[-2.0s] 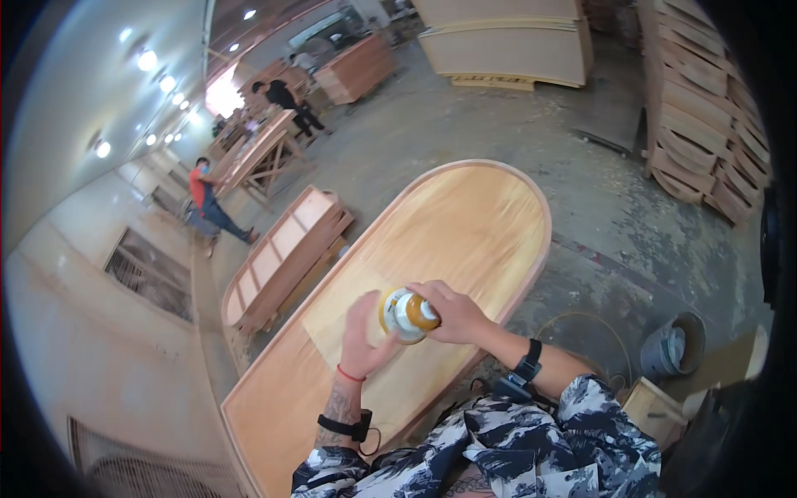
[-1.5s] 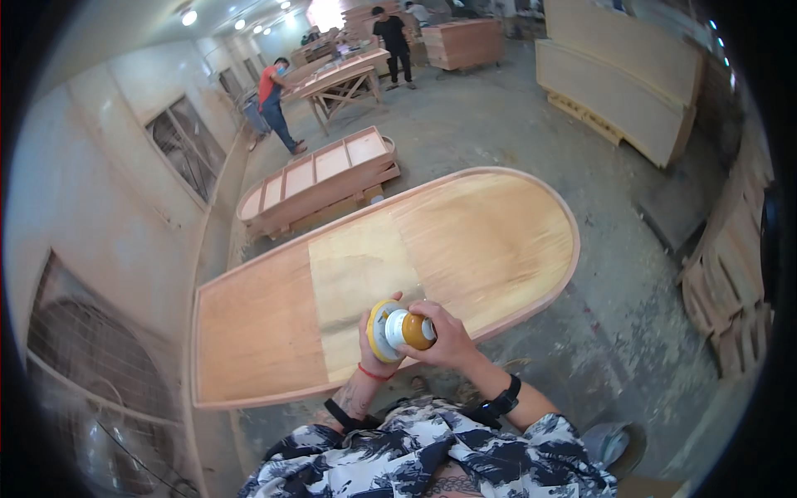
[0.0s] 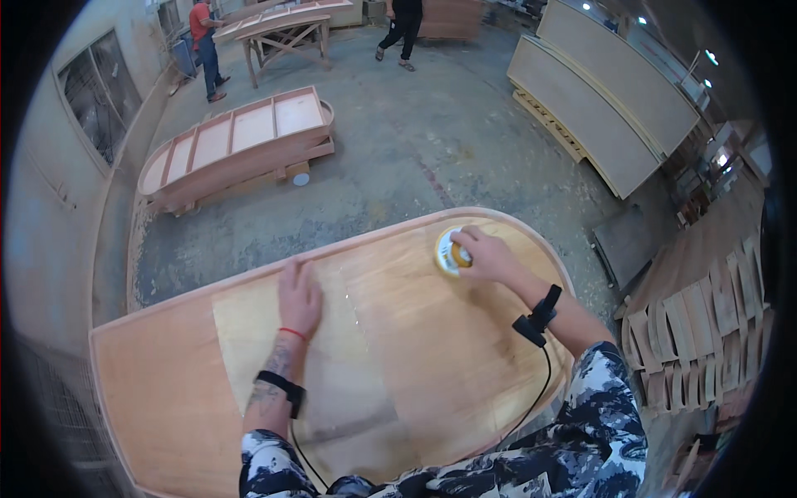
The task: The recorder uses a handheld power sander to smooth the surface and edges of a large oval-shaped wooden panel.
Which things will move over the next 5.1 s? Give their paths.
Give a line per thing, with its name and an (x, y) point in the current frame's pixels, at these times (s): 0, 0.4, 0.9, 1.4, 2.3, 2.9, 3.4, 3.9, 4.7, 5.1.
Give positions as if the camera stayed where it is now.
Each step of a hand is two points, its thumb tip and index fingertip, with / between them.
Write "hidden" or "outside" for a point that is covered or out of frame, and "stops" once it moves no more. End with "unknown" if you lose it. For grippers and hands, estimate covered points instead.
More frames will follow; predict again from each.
yellow and white orbital sander: (455, 251) (452, 225) (376, 251) (403, 246) (365, 264) (455, 225) (310, 277) (379, 251) (498, 215) (442, 235)
left hand: (316, 285)/(309, 264) (299, 273)/(296, 268) (314, 282)/(311, 278) (315, 284)/(313, 280) (296, 289)/(289, 279) (252, 305)/(249, 298) (265, 299)/(261, 292) (262, 301)/(257, 296) (294, 291)/(287, 285) (317, 282)/(313, 275)
right hand: (461, 269)/(453, 239) (461, 243)/(451, 215) (386, 272)/(369, 245) (413, 270)/(395, 248) (382, 284)/(359, 289) (470, 243)/(454, 240) (331, 296)/(301, 283) (395, 271)/(372, 253) (495, 218)/(499, 196) (446, 242)/(439, 214)

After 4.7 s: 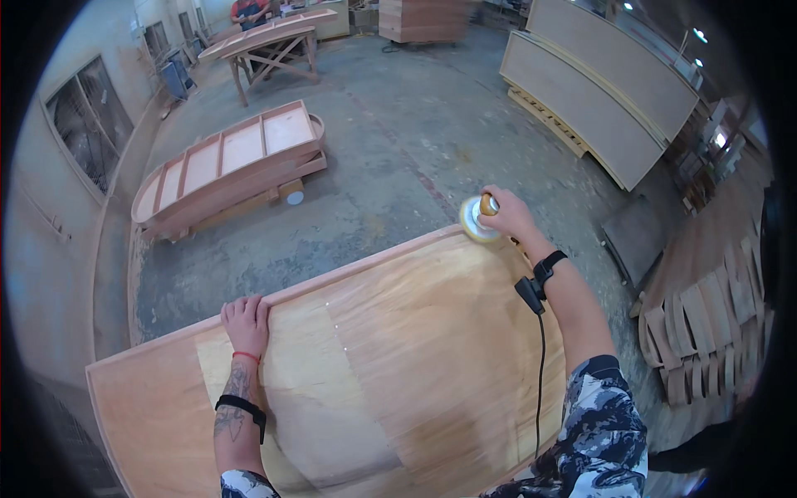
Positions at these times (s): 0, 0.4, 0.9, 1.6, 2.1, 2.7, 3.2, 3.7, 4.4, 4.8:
yellow and white orbital sander: (483, 215) (414, 239) (360, 293) (462, 245) (457, 259) (260, 305) (417, 234) (486, 210) (345, 277) (463, 228)
left hand: (263, 305)/(258, 300) (285, 296)/(283, 288) (272, 330)/(259, 321) (251, 356)/(237, 351) (245, 363)/(237, 351) (254, 378)/(252, 372) (253, 379)/(240, 371) (305, 321)/(296, 307) (308, 319)/(298, 305) (308, 326)/(306, 309)
right hand: (479, 219)/(482, 194) (418, 246)/(412, 216) (379, 309)/(352, 284) (481, 262)/(465, 248) (473, 263)/(456, 245) (268, 314)/(245, 298) (420, 238)/(405, 218) (480, 207)/(486, 188) (333, 278)/(333, 260) (452, 222)/(452, 207)

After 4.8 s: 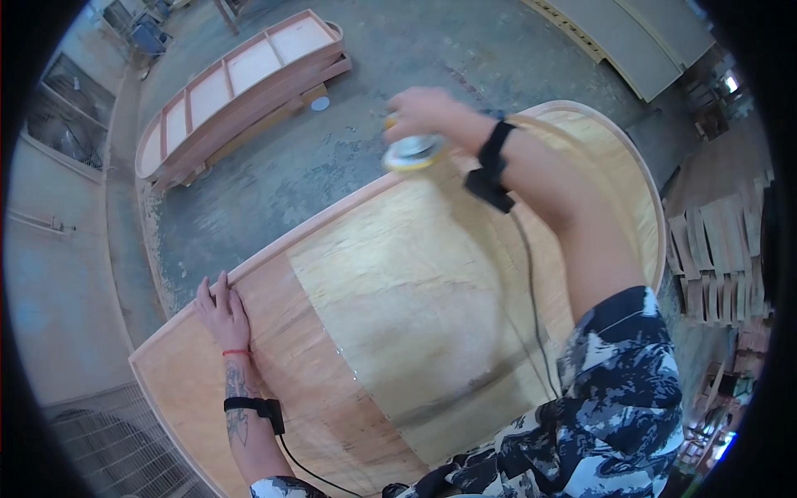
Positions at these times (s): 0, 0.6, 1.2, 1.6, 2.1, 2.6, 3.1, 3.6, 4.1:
yellow and white orbital sander: (412, 144) (446, 130) (267, 206) (415, 137) (521, 88) (545, 84) (408, 129) (495, 96) (577, 98)
left hand: (230, 294)/(223, 275) (234, 293)/(225, 280) (236, 282)/(223, 264) (242, 287)/(231, 269) (322, 214)/(306, 203) (362, 203)/(354, 182) (370, 191)/(352, 167) (343, 217)/(341, 189) (326, 224)/(318, 197)
right hand: (392, 139)/(397, 116) (428, 124)/(433, 113) (245, 209)/(260, 199) (394, 134)/(399, 116) (515, 78)/(517, 65) (537, 73)/(532, 61) (392, 121)/(380, 113) (481, 89)/(474, 82) (577, 86)/(576, 75)

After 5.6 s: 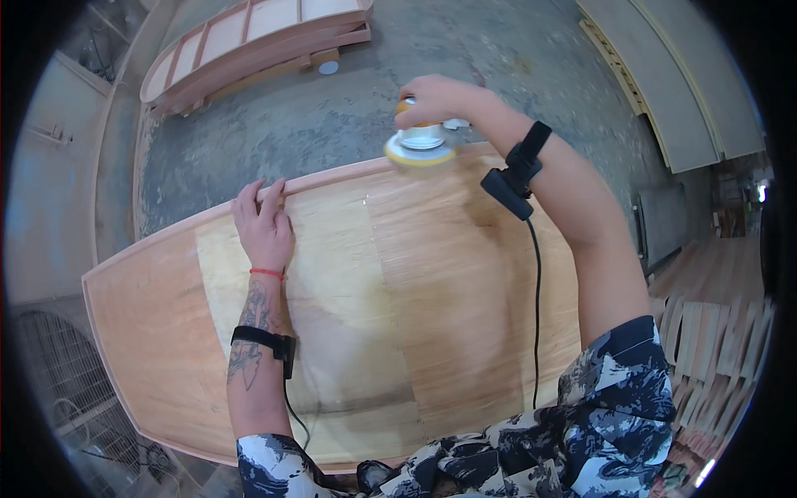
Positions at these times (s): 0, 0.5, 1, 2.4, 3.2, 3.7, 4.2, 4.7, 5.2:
yellow and white orbital sander: (421, 137) (533, 130) (379, 140) (556, 154) (496, 140) (555, 161) (577, 214) (526, 156) (554, 191)
left hand: (275, 212)/(282, 184) (273, 214)/(269, 190) (267, 210)/(250, 184) (258, 219)/(258, 197) (254, 222)/(260, 195) (251, 223)/(259, 198) (244, 219)/(249, 196) (248, 220)/(253, 196) (254, 228)/(258, 204)
right hand: (401, 127)/(404, 105) (520, 115)/(530, 109) (354, 130)/(371, 110) (556, 143)/(564, 129) (493, 135)/(499, 111) (556, 151)/(568, 136) (578, 206)/(590, 194) (524, 151)/(536, 134) (554, 186)/(567, 173)

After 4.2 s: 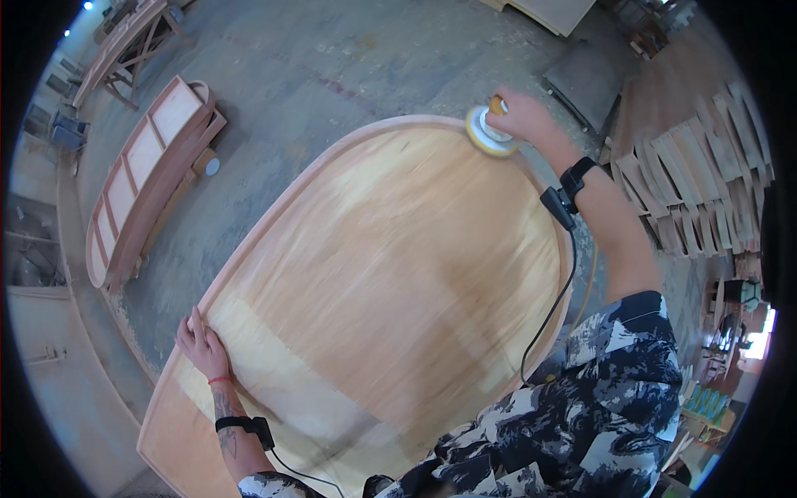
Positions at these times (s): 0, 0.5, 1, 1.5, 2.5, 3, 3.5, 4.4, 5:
yellow and white orbital sander: (494, 127) (396, 110) (454, 122) (576, 259) (540, 216) (493, 335) (485, 314) (514, 342) (557, 252)
left hand: (203, 332)/(195, 311) (205, 332)/(196, 310) (215, 334)/(205, 314) (202, 317)/(191, 296) (245, 405)/(227, 388) (253, 340)/(238, 325) (258, 338)/(244, 323) (248, 372)/(233, 356) (268, 407)/(256, 392)
right hand: (488, 118)/(496, 98) (388, 107)/(394, 83) (448, 117)/(456, 95) (577, 263)/(587, 239) (546, 218)/(551, 187) (491, 357)/(491, 322) (488, 329)/(491, 296) (510, 343)/(499, 315) (557, 257)/(540, 235)

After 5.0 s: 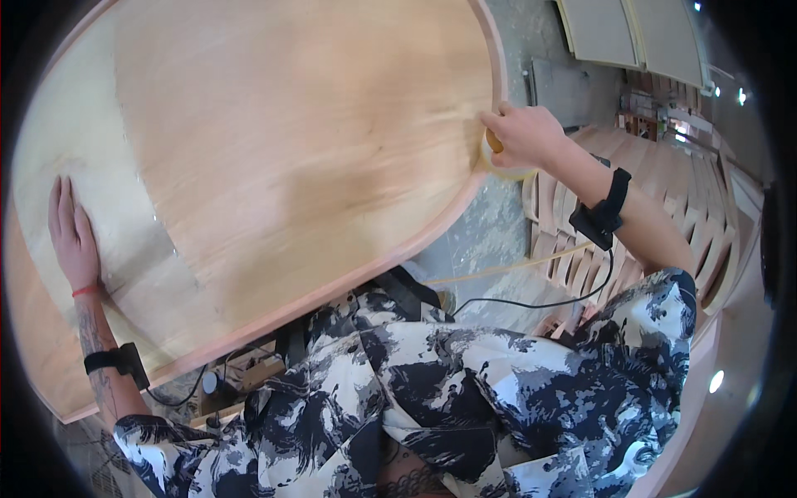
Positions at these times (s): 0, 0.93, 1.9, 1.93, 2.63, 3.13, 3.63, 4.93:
yellow and white orbital sander: (503, 151) (433, 11) (408, 224) (423, 233) (537, 124) outside (544, 116) (576, 146)
left hand: (75, 206)/(68, 178) (132, 267)/(121, 232) (183, 99)/(187, 76) (184, 100)/(187, 77) (227, 123)/(211, 83) (238, 137)/(218, 88) (219, 113)/(204, 68) outside
right hand: (502, 155)/(496, 127) (446, 33)/(420, 23) (411, 260)/(413, 227) (416, 259)/(419, 225) (545, 110)/(548, 106) outside (552, 106)/(548, 104) (589, 132)/(578, 129)

